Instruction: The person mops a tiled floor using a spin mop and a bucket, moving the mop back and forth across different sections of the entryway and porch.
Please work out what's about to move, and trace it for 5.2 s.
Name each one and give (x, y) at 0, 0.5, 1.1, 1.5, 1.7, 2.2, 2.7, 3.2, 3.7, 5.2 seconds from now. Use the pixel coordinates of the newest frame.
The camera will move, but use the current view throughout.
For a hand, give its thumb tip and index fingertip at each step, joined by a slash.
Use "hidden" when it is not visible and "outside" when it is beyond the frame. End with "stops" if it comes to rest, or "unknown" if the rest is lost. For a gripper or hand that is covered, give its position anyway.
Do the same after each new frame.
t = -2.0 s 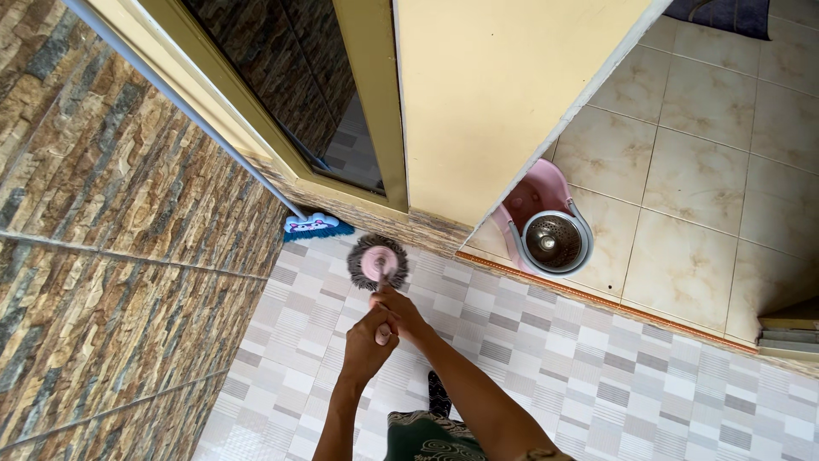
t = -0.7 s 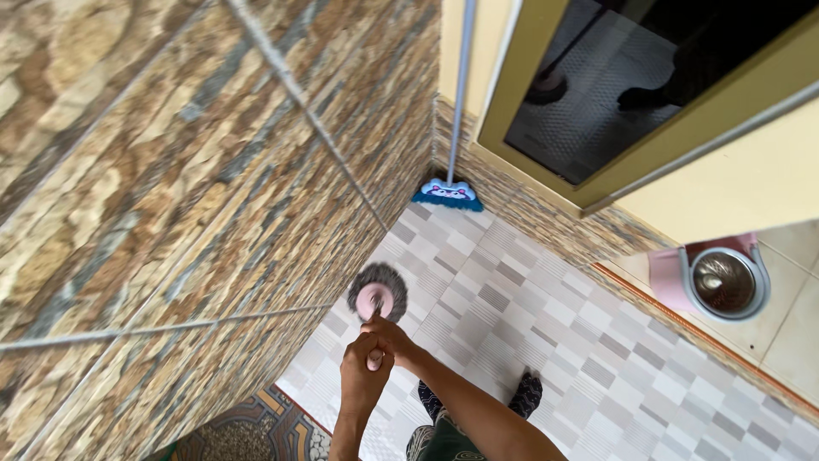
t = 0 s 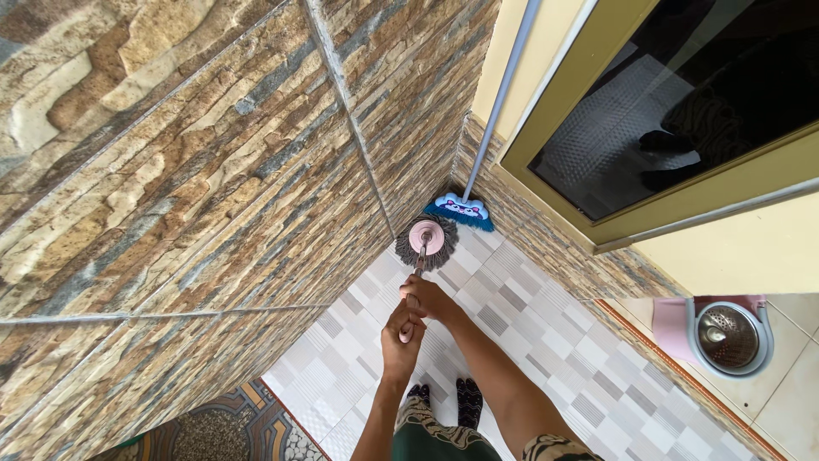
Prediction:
pink spin mop with grey strands: (425, 242) (416, 323) (507, 251) (487, 315) (474, 338) (585, 304) (721, 418) (616, 353) (718, 437) outside
left hand: (419, 325)/(422, 321) (434, 343)/(437, 340) (487, 314)/(487, 314) (481, 323)/(482, 325) (488, 315)/(485, 312) (561, 370)/(565, 366) outside (612, 409)/(611, 409) outside outside
right hand: (405, 302)/(406, 300) (393, 344)/(403, 349) (463, 295)/(466, 294) (442, 317)/(449, 313) (443, 315)/(450, 304) (538, 327)/(534, 327) (643, 428)/(650, 421) (560, 365)/(565, 364) (651, 431)/(654, 433) outside

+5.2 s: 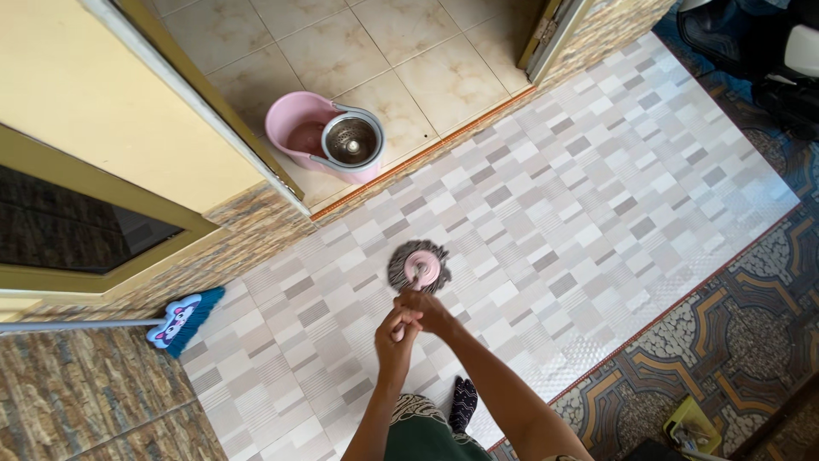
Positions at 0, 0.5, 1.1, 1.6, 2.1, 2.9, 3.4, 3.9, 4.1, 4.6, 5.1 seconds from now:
pink spin mop with grey strands: (421, 270) (444, 257) (381, 314) (472, 245) (390, 288) (220, 374) (327, 325) (396, 314) (417, 271) (541, 338) (551, 299)
left hand: (418, 322)/(417, 324) (425, 318)/(422, 324) (405, 342)/(407, 345) (483, 321)/(480, 325) (381, 365)/(378, 370) (247, 434)/(245, 434) (312, 405)/(311, 410) (361, 367)/(362, 373) (395, 358)/(394, 363) (495, 364)/(493, 368) (501, 331)/(500, 336)
right hand: (399, 317)/(404, 311) (411, 312)/(409, 304) (373, 345)/(379, 340) (459, 301)/(460, 297) (370, 350)/(371, 340) (247, 418)/(248, 411) (315, 367)/(319, 369) (360, 347)/(363, 343) (387, 328)/(388, 324) (486, 343)/(487, 342) (490, 314)/(492, 310)

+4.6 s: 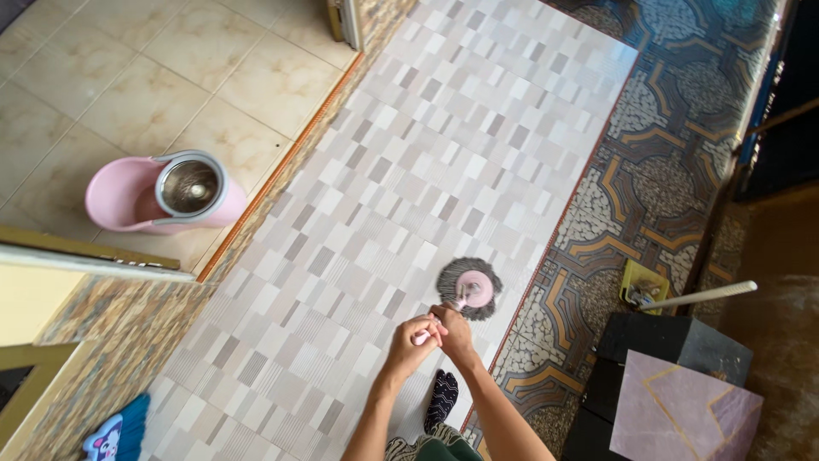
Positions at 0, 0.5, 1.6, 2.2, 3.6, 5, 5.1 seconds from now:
pink spin mop with grey strands: (471, 291) (463, 251) (489, 199) (412, 109) (466, 87) (406, 138) (392, 144)
left hand: (436, 338)/(436, 343) (429, 305)/(430, 310) (434, 224)/(434, 227) (404, 164)/(404, 164) (480, 131)/(477, 133) (439, 164)/(434, 165) (420, 182)/(416, 184)
right hand: (430, 319)/(431, 318) (419, 291)/(421, 287) (431, 225)/(432, 220) (387, 163)/(389, 162) (449, 135)/(450, 139) (407, 188)/(407, 184) (393, 200)/(395, 197)

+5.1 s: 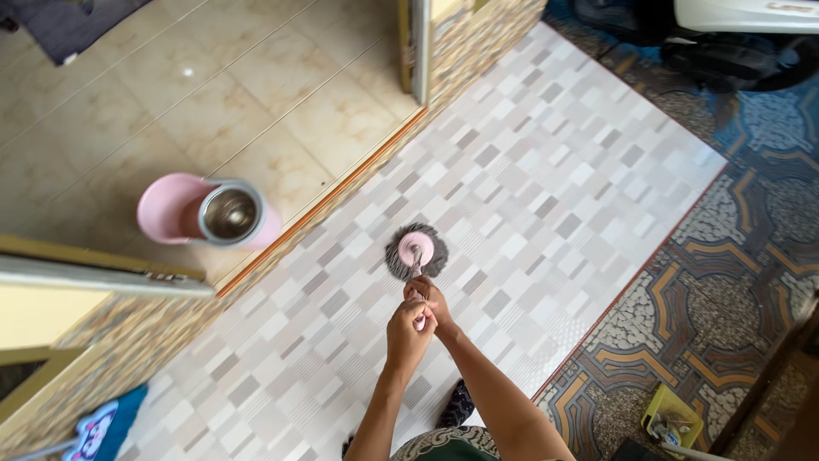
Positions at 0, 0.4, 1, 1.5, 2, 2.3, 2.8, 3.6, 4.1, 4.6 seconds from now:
pink spin mop with grey strands: (416, 252) (308, 321) (227, 394) (333, 292) (270, 421) (289, 411) (303, 403) outside outside outside
left hand: (431, 314)/(425, 317) (297, 427)/(296, 435) (215, 450)/(219, 441) (315, 380)/(315, 382) outside (333, 448)/(331, 449) outside outside outside outside
right hand: (407, 301)/(409, 298) (296, 397)/(299, 392) (234, 441)/(237, 427) (332, 352)/(328, 349) outside/(276, 455) (322, 443)/(322, 433) (312, 443)/(311, 434) outside outside outside

